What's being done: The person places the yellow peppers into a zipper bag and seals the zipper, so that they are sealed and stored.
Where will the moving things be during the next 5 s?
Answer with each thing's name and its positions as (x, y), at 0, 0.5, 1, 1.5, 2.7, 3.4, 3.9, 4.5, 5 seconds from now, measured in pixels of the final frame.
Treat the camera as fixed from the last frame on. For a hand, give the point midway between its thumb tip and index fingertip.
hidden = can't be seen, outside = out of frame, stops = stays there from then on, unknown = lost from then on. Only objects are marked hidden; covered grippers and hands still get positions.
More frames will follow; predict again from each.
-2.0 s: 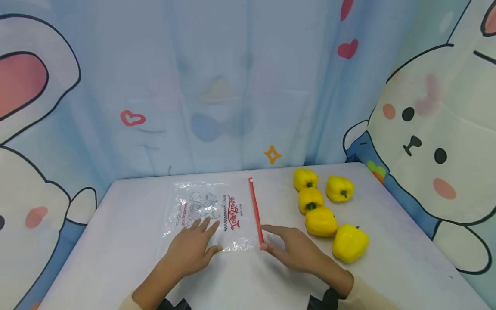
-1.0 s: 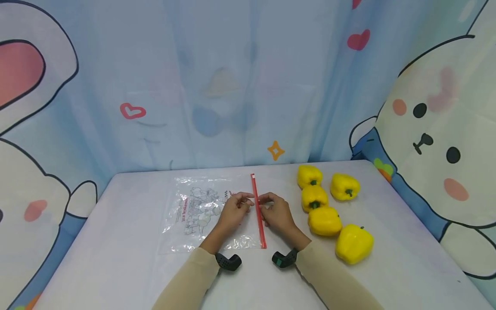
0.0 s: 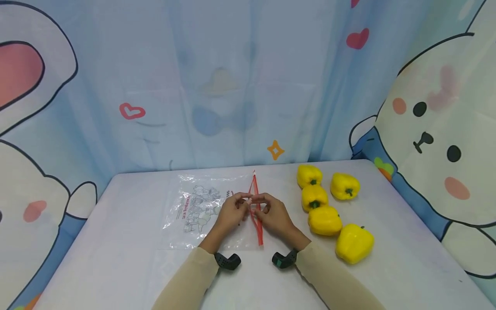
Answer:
left hand: (265, 196) (264, 200) (249, 182) (229, 195) (236, 201) stops
right hand: (266, 203) (271, 207) (271, 208) (270, 206) (273, 207) (324, 209) (352, 208) (349, 201) (361, 212)

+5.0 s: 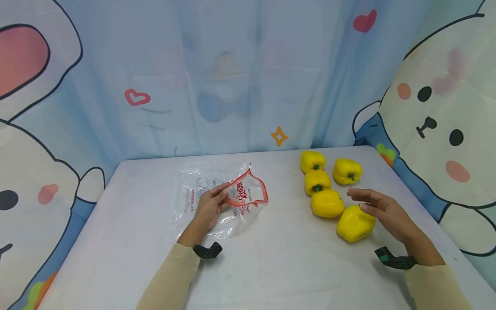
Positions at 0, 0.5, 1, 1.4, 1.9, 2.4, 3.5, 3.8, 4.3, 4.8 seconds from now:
yellow bell pepper: (356, 223) (359, 226) (359, 224) (361, 222) (362, 228) (341, 216) (275, 190) (260, 172) (256, 184) (252, 188)
right hand: (363, 196) (369, 214) (372, 214) (375, 210) (372, 211) (356, 201) (296, 179) (282, 163) (277, 174) (271, 182)

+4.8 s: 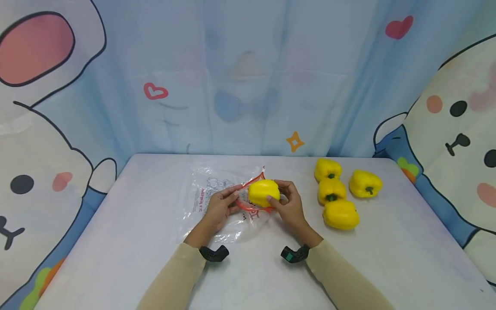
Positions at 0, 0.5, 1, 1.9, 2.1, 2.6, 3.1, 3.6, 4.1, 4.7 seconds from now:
yellow bell pepper: (263, 193) (260, 194) (256, 193) (256, 193) (257, 193) (255, 192) (253, 192) (252, 191) (251, 191) (248, 189)
right hand: (284, 188) (280, 188) (280, 188) (276, 191) (276, 190) stops

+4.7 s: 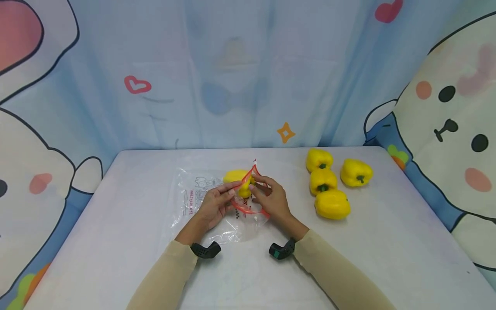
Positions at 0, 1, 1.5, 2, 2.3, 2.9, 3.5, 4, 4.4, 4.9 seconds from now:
right hand: (265, 182) (375, 184) (351, 194) (351, 200) (350, 200) (348, 202) (348, 201) (352, 199) (358, 194) (346, 194)

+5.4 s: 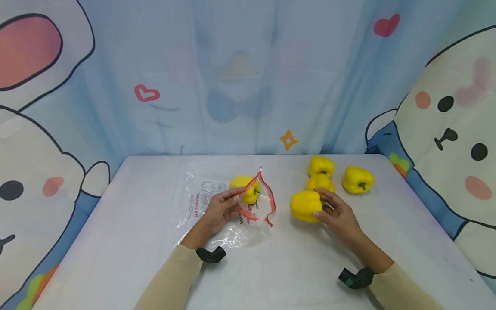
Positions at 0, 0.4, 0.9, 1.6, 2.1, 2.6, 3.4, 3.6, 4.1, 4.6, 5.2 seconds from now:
yellow bell pepper: (306, 206) (286, 187) (269, 192) (270, 196) (262, 196) (259, 197) (255, 195) (256, 195) (253, 194) (252, 193) (249, 192)
right hand: (325, 199) (307, 179) (290, 184) (289, 191) (281, 192) (278, 195) (274, 194) (275, 192) (273, 190) stops

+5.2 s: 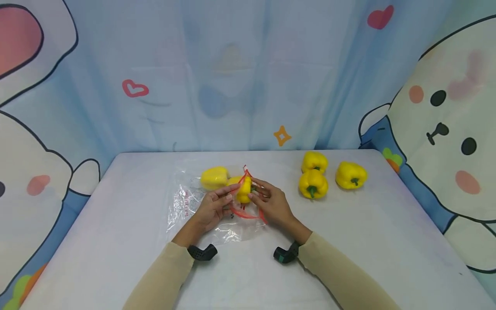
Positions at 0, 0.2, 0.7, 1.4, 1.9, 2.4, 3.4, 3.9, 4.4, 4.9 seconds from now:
yellow bell pepper: (313, 184) (313, 184) (313, 184) (311, 183) (310, 181) (309, 179) (289, 179) (276, 182) (266, 191) (264, 194)
right hand: (263, 186) (261, 186) (259, 188) (318, 174) (320, 180) (320, 177) (305, 173) (296, 179) (287, 188) (285, 189)

